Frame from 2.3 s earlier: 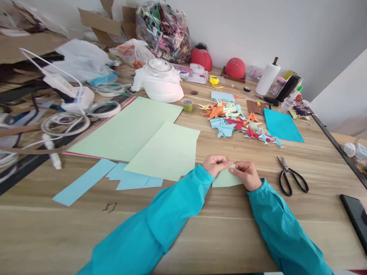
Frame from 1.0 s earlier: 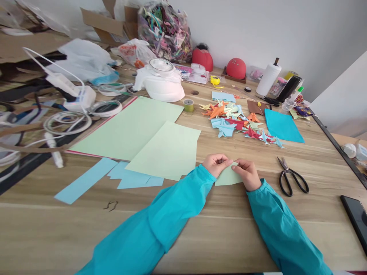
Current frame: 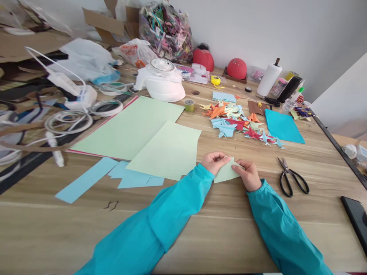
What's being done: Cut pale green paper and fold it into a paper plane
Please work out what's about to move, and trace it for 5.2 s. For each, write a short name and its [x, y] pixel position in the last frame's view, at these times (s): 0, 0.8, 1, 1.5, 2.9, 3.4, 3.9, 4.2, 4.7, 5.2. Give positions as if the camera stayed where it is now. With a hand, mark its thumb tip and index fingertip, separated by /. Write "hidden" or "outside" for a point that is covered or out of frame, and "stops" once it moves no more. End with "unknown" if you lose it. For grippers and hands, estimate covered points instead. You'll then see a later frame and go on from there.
small folded pale green paper plane: [227, 172] [228, 175] [229, 181] [229, 178] [228, 178] [227, 173] stops
left hand: [232, 157]/[227, 161] [234, 160]/[228, 167] [237, 165]/[228, 172] [235, 162]/[228, 168] [234, 163]/[226, 169] [231, 158]/[225, 164] [234, 162]/[226, 167] [235, 161]/[226, 166] [232, 157]/[227, 165] [234, 162]/[224, 166]

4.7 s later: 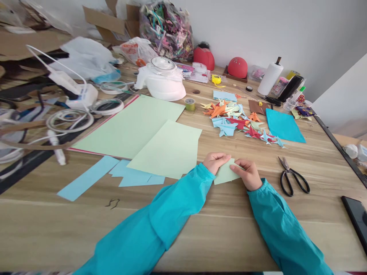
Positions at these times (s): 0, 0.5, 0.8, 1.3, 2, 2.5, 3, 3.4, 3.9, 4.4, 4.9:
small folded pale green paper plane: [227, 173] [228, 173] [228, 173] [231, 169] [235, 153] [237, 153] [238, 155] [239, 157] [238, 157] stops
left hand: [233, 156]/[227, 164] [235, 161]/[225, 165] [232, 158]/[222, 165] [229, 152]/[227, 159] [230, 152]/[226, 152] [233, 154]/[228, 161] [234, 158]/[228, 164] [235, 161]/[228, 167] [234, 161]/[228, 169] [233, 160]/[228, 168] [234, 160]/[232, 166]
right hand: [230, 166]/[233, 171] [231, 166]/[233, 170] [231, 165]/[234, 170] [235, 161]/[235, 165] [237, 161]/[236, 158] [238, 159]/[237, 162] [233, 162]/[235, 167] [231, 164]/[233, 165] [231, 164]/[235, 166] [232, 163]/[235, 163] [233, 162]/[237, 165]

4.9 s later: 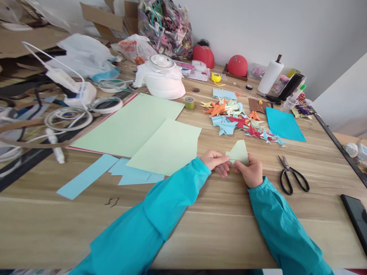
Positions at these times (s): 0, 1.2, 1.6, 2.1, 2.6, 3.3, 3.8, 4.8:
small folded pale green paper plane: [238, 153] [235, 150] [233, 152] stops
left hand: [234, 158]/[232, 165] [233, 160]/[228, 165] [233, 165]/[229, 169] [232, 163]/[230, 165] [233, 166]/[231, 169] [236, 166]/[231, 169] stops
right hand: [233, 161]/[237, 163] [234, 160]/[235, 160] [235, 160]/[235, 161] [238, 158]/[237, 154] [237, 158]/[236, 164] [238, 157]/[235, 166] [232, 160]/[234, 165] [235, 158]/[238, 166]

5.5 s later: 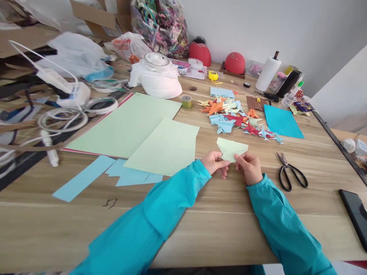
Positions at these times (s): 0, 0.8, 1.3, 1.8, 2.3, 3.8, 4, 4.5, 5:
small folded pale green paper plane: [231, 149] [228, 150] [232, 154] [234, 156] [234, 157] [238, 153] stops
left hand: [236, 163]/[227, 164] [237, 163]/[230, 166] [238, 170]/[230, 171] [239, 172]/[232, 173] [239, 173]/[232, 174] [237, 168]/[232, 170] [237, 167]/[231, 169] [238, 167]/[231, 169] [240, 167]/[233, 170]
right hand: [235, 155]/[238, 163] [236, 154]/[234, 164] [228, 163]/[229, 175] [229, 162]/[230, 171] [232, 160]/[229, 172] [231, 161]/[234, 170] [229, 162]/[231, 167] [230, 162]/[231, 172] [234, 158]/[236, 175]

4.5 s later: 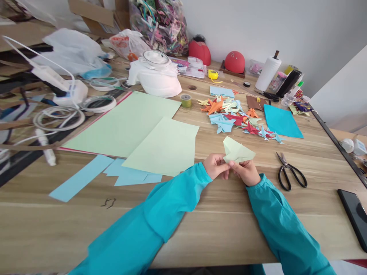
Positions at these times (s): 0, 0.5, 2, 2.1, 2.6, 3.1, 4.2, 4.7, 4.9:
left hand: [238, 167]/[231, 169] [240, 167]/[232, 170] [235, 170]/[233, 175] [236, 171]/[233, 175] [236, 168]/[232, 175] [234, 164]/[230, 169] [235, 161]/[231, 167] [233, 161]/[230, 165] [232, 157]/[227, 161]
right hand: [230, 162]/[231, 172] [234, 158]/[236, 174] [233, 159]/[235, 177] [234, 158]/[233, 174] [232, 159]/[233, 173] [232, 160]/[233, 165] stops

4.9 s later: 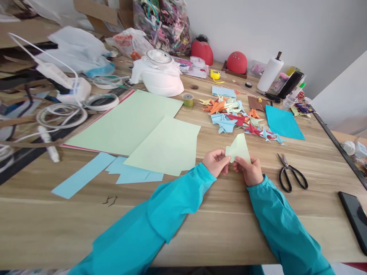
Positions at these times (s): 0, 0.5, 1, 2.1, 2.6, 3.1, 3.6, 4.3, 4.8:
small folded pale green paper plane: [239, 150] [241, 152] [242, 155] [244, 153] [243, 153] [244, 153] [238, 146] [229, 146] [229, 146]
left hand: [234, 157]/[228, 161] [237, 158]/[230, 162] [235, 156]/[227, 164] [236, 155]/[229, 162] [235, 154]/[227, 164] [236, 157]/[230, 161] [230, 150]/[225, 154] [234, 160]/[230, 164] [230, 161]/[227, 164]

